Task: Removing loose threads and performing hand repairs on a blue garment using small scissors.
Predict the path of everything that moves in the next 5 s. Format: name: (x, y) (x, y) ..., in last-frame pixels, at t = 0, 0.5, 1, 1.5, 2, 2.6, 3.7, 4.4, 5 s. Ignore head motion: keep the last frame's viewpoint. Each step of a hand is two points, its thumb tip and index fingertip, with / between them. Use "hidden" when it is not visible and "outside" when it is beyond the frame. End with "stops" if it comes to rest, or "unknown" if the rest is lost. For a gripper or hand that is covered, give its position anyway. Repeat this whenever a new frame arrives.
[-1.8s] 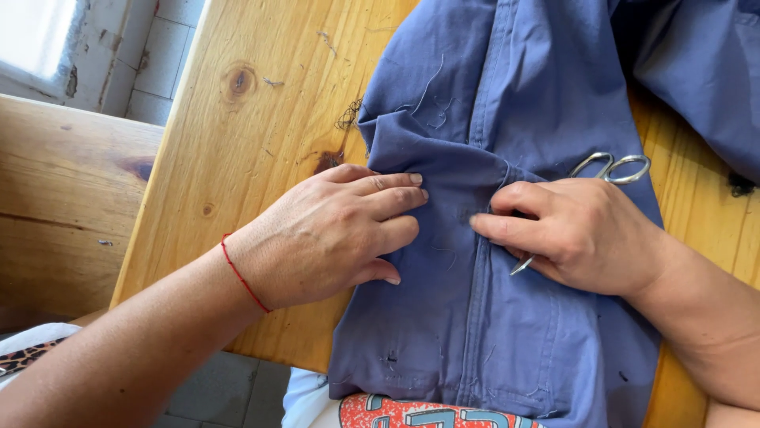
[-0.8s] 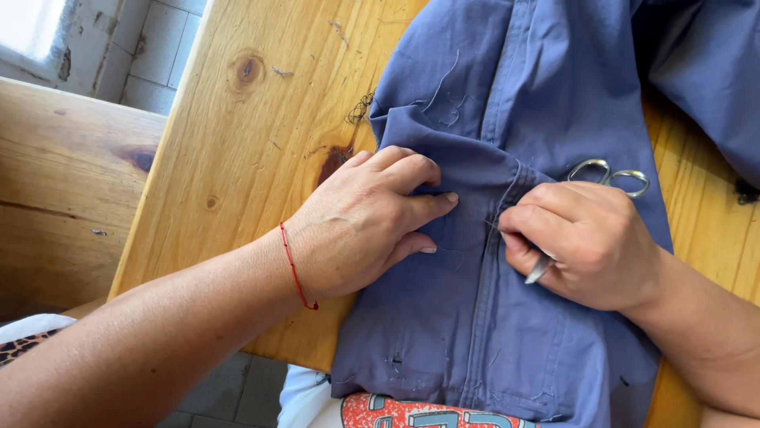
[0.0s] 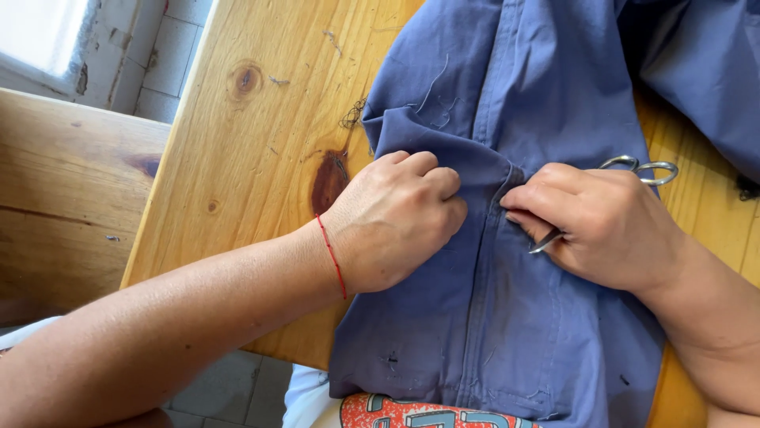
small silver scissors: (608, 196) (602, 189) (610, 186) (688, 182) (731, 149) (662, 177) (666, 155) (624, 139) (617, 138)
left hand: (439, 218)/(432, 227) (461, 201)/(449, 210) (462, 259)/(480, 213) (493, 325)/(507, 167) (450, 265)/(493, 110) (474, 299)/(542, 214) (448, 329)/(519, 240) (442, 331)/(516, 249) (445, 331)/(519, 248)
right hand: (514, 206)/(509, 203) (512, 199)/(511, 198) (524, 198)/(522, 191) (593, 164)/(591, 163) (666, 129)/(659, 113) (575, 157)/(588, 163) (574, 207)/(546, 189) (536, 205)/(529, 202) (535, 204)/(527, 201)

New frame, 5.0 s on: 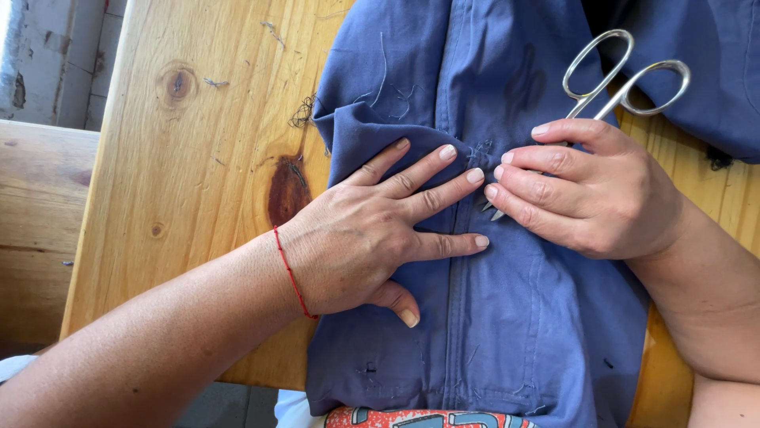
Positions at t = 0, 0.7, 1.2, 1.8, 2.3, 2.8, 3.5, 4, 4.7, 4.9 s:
small silver scissors: (579, 122) (566, 136) (578, 140) (568, 170) (627, 130) (616, 133) (611, 134) (597, 133) (582, 145) (587, 151)
left hand: (421, 336)/(489, 244) (430, 340)/(491, 227) (432, 340)/(490, 228) (435, 337)/(492, 228) (438, 331)/(499, 232) (434, 326)/(494, 245) unknown
right hand: (502, 197)/(493, 195) (517, 193)/(491, 193) (513, 195)/(487, 194) (523, 187)/(491, 187) (553, 196)/(530, 185) (517, 197)/(519, 205) (513, 199)/(520, 208) (518, 209)/(511, 204) (526, 204)/(503, 198) (520, 203)/(503, 196)

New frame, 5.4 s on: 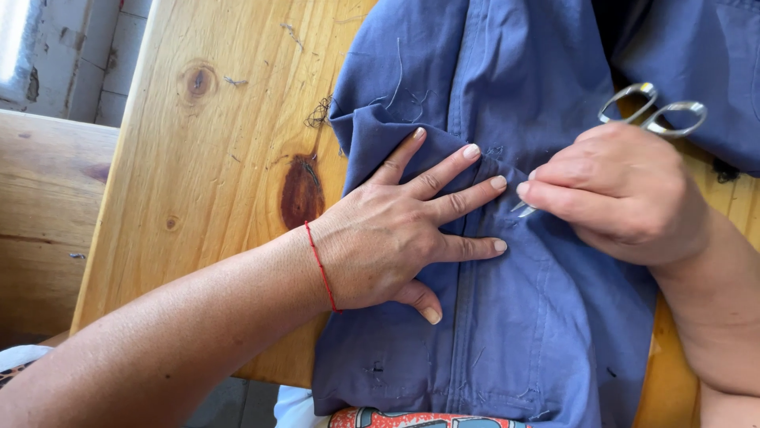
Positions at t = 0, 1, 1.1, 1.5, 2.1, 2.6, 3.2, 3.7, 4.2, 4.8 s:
small silver scissors: (609, 144) (619, 130) (618, 130) (616, 131) (599, 135) (608, 130) (598, 132) (609, 158) (609, 135) (621, 136)
left hand: (441, 329)/(503, 250) (455, 332)/(515, 244) (453, 331)/(516, 243) (453, 331)/(516, 244) (454, 330)/(515, 243) (454, 331)/(517, 243) (456, 330)/(517, 243) (454, 330)/(518, 243) (454, 331)/(517, 243) (427, 329)/(492, 234)
right hand: (556, 205)/(526, 192) (529, 196)/(530, 203) (529, 195)/(529, 203) (527, 196)/(529, 204) (539, 207)/(526, 203) (532, 196)/(529, 200) (533, 203)/(524, 200) (548, 204)/(529, 201) (526, 198)/(523, 203) (528, 198)/(525, 201)

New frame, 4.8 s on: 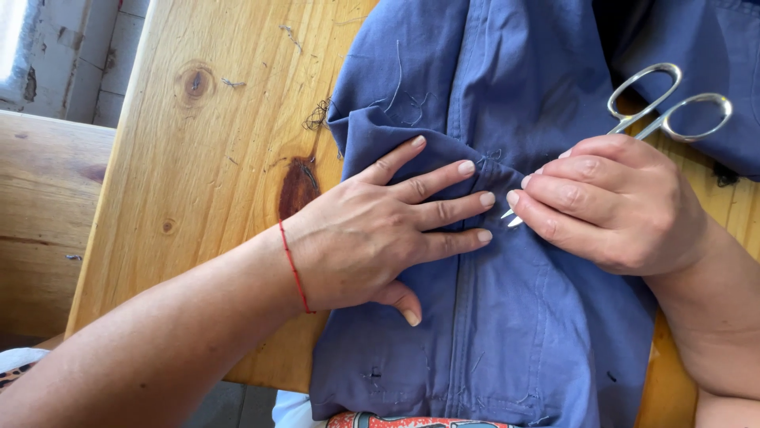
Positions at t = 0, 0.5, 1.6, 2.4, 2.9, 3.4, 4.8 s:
small silver scissors: (617, 140) (621, 174) (596, 152) (582, 136) (575, 131) (574, 129) (552, 132)
left hand: (423, 333)/(488, 237) (462, 281)/(456, 258) (437, 290)/(463, 217) stops
right hand: (524, 201)/(521, 205) (532, 203)/(515, 200) (494, 194)/(501, 206) (500, 202)/(496, 203) (495, 203)/(495, 203) (500, 205)/(496, 201) (508, 203)/(490, 203)

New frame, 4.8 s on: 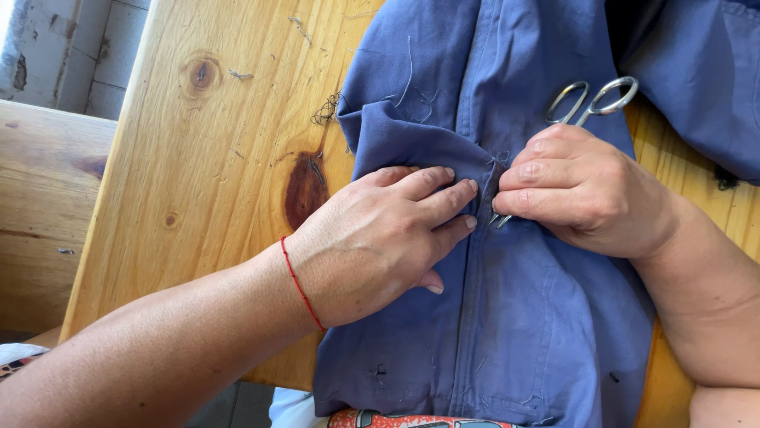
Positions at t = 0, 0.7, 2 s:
small silver scissors: (564, 133) (577, 153) (625, 162)
left hand: (446, 291)/(472, 218) (446, 291)/(474, 216) (461, 273)/(482, 203)
right hand: (518, 204)/(498, 204) (502, 203)/(494, 199) (557, 160)/(536, 164)

